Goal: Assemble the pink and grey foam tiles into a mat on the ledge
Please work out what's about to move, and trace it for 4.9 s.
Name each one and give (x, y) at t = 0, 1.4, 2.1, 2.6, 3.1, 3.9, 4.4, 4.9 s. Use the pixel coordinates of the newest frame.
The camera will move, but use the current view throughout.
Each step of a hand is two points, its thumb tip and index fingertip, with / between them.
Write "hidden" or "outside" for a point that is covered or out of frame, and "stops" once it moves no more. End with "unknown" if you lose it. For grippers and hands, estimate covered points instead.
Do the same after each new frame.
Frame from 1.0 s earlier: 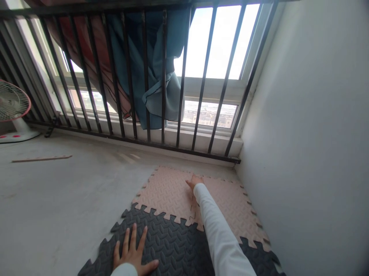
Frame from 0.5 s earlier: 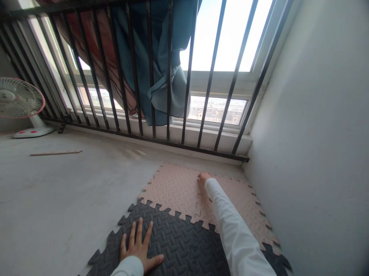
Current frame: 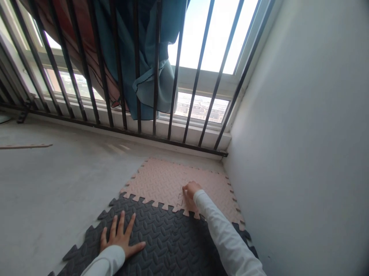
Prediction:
right hand: (187, 192)/(183, 191) (176, 217)/(174, 218) (160, 214)/(155, 210) (149, 211)/(146, 208) unknown

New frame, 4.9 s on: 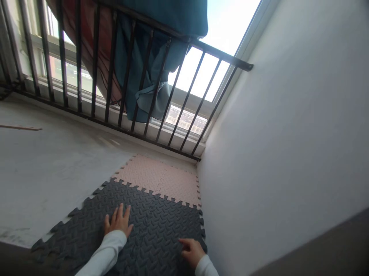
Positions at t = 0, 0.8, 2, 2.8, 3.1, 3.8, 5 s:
grey foam tile: (110, 221) (110, 221) (110, 221) (110, 221) (110, 221) (104, 226) (101, 225)
left hand: (127, 224)/(128, 208) outside outside outside outside outside outside/(123, 267)
right hand: (186, 252)/(179, 239) outside/(166, 271) outside outside/(168, 263) outside/(164, 270) outside/(176, 266) outside/(183, 251)

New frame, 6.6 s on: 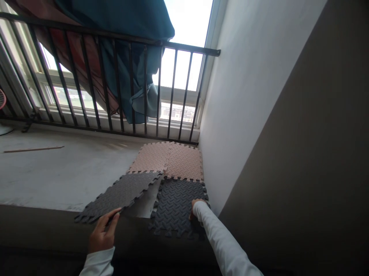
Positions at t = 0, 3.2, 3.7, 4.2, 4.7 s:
pink foam tile: (150, 157) hidden hidden (132, 199) hidden
grey foam tile: (121, 195) hidden hidden (95, 199) (100, 204)
grey foam tile: (179, 207) (188, 212) (188, 212) (188, 212) (180, 213)

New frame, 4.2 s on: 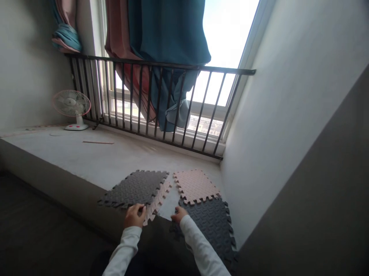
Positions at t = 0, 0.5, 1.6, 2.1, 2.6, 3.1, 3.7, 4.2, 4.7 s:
pink foam tile: (195, 186) (195, 186) (195, 186) (195, 185) (196, 176) (170, 196) (163, 205) (164, 204) (141, 189)
grey foam tile: (135, 189) (138, 195) (143, 195) (146, 185) (144, 183) (131, 192) stops
grey foam tile: (209, 228) (201, 227) (201, 225) (200, 213) (200, 213) (200, 213) (204, 222) (206, 221) (201, 219)
left hand: (142, 208)/(143, 208) (143, 220)/(145, 220) (145, 224)/(146, 222) (146, 221)/(147, 219) (146, 220)/(147, 219) (146, 230)/(149, 221) (165, 238)/(165, 234) (163, 225)/(161, 224) (137, 204)/(134, 204)

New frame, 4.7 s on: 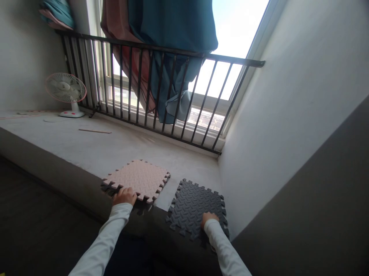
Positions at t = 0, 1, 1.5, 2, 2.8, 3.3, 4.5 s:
left hand: (134, 193)/(131, 193) (126, 199)/(124, 199) (128, 202)/(124, 202) (128, 202)/(126, 203) (128, 202)/(126, 203) (128, 202)/(127, 204) (125, 200)/(121, 200)

